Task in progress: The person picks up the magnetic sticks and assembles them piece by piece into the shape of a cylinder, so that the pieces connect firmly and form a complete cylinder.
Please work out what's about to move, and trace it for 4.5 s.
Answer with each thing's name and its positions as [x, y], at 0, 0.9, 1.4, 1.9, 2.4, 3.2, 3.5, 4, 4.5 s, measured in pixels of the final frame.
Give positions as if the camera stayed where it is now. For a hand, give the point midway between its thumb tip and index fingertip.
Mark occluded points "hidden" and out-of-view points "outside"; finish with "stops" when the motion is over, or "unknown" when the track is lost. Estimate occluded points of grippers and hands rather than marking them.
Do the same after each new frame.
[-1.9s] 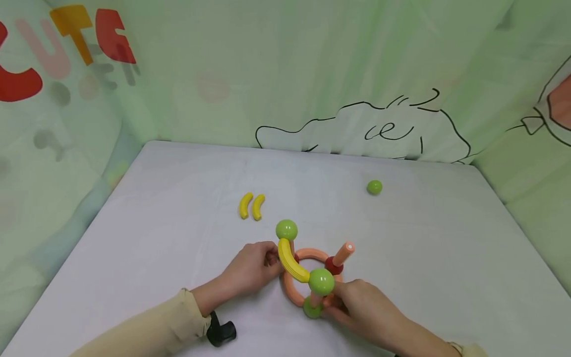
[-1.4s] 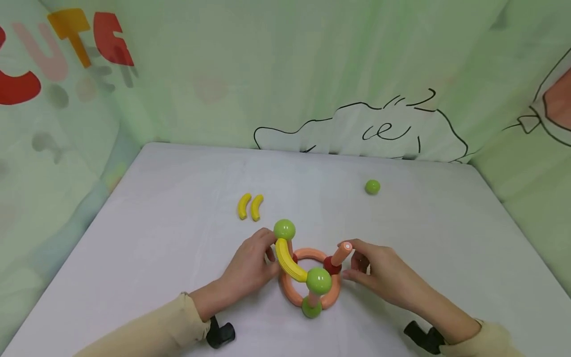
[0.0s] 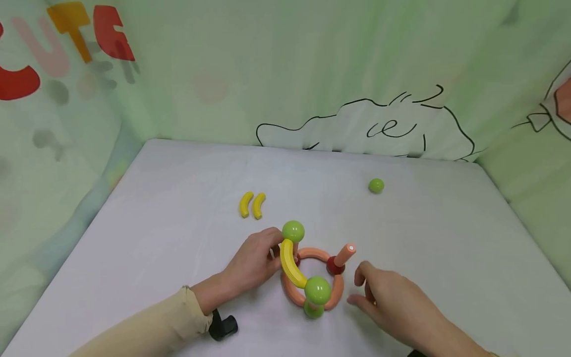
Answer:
green magnetic ball: [377, 185] [377, 185] [377, 185] [377, 185] [377, 185] [377, 185] [375, 187] [377, 200] [377, 216]
left hand: [304, 252] [307, 251] [305, 252] [296, 282] stops
right hand: [359, 290] [326, 311] [331, 308] [355, 290] [354, 291] [396, 192] [389, 190] [390, 201] [388, 218]

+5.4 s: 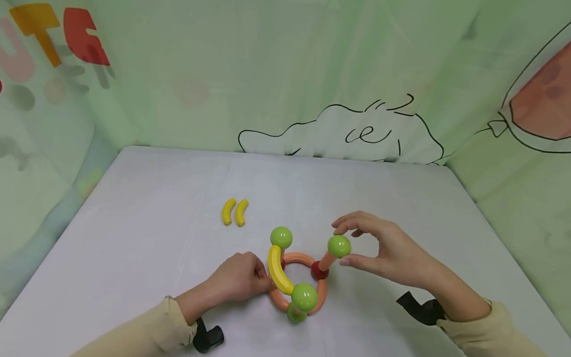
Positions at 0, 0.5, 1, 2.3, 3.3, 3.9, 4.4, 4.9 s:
green magnetic ball: [339, 246] [335, 247] [335, 247] [336, 248] [325, 253] stops
curved yellow magnetic stick: [240, 212] [240, 212] [240, 212] [240, 212] [240, 212] [240, 214] [274, 215] [288, 208]
left hand: [281, 288] [281, 288] [280, 288] [280, 288] [271, 291] stops
right hand: [350, 251] [345, 249] [345, 249] [347, 252] [324, 217] [264, 218] [288, 216] [304, 211]

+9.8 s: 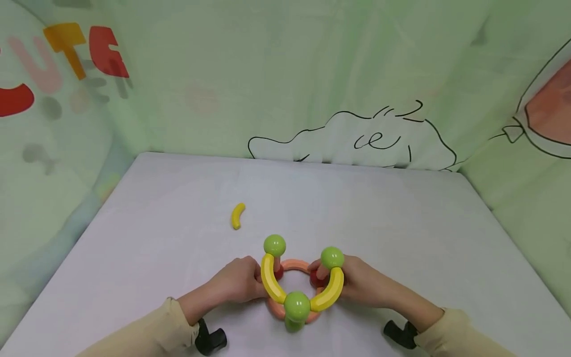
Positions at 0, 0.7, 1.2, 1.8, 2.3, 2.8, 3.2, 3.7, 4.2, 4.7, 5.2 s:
magnetic stick-and-ball structure with orange ring base: [297, 284] [296, 281] [296, 281] [295, 278] [291, 278] [292, 279] [294, 280] [294, 280] [295, 279] [288, 278] [283, 279]
green magnetic ball: [332, 259] [335, 273] [335, 274] [327, 285] [314, 292] [315, 291] [323, 296] [325, 295] [324, 295] [308, 298] [291, 302]
curved yellow magnetic stick: [332, 293] [315, 300] [315, 300] [294, 292] [279, 289] [280, 289] [288, 295] [288, 294] [288, 294] [272, 287] [260, 285]
left hand: [279, 295] [281, 279] [282, 315] [277, 300] [282, 297] [284, 284] [284, 287] [286, 288] [283, 300] [275, 289] [270, 282]
right hand: [331, 287] [336, 292] [336, 292] [333, 307] [327, 315] [320, 315] [324, 315] [324, 318] [333, 283] [328, 291] [319, 294]

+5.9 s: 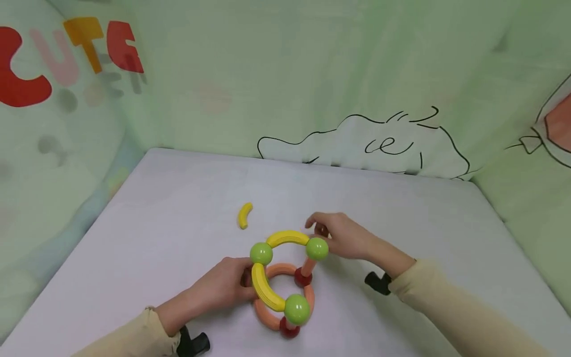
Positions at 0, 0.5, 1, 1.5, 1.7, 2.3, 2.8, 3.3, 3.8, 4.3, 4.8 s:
curved yellow magnetic stick: [244, 215] [244, 217] [269, 219] [311, 213] [345, 227] [355, 297] [340, 304] [338, 297] [333, 289] [330, 285] [329, 283]
right hand: [322, 236] [263, 219] [285, 221] [327, 220] [356, 233] [364, 297] [346, 306] [348, 295] [345, 284] [341, 281] [340, 279]

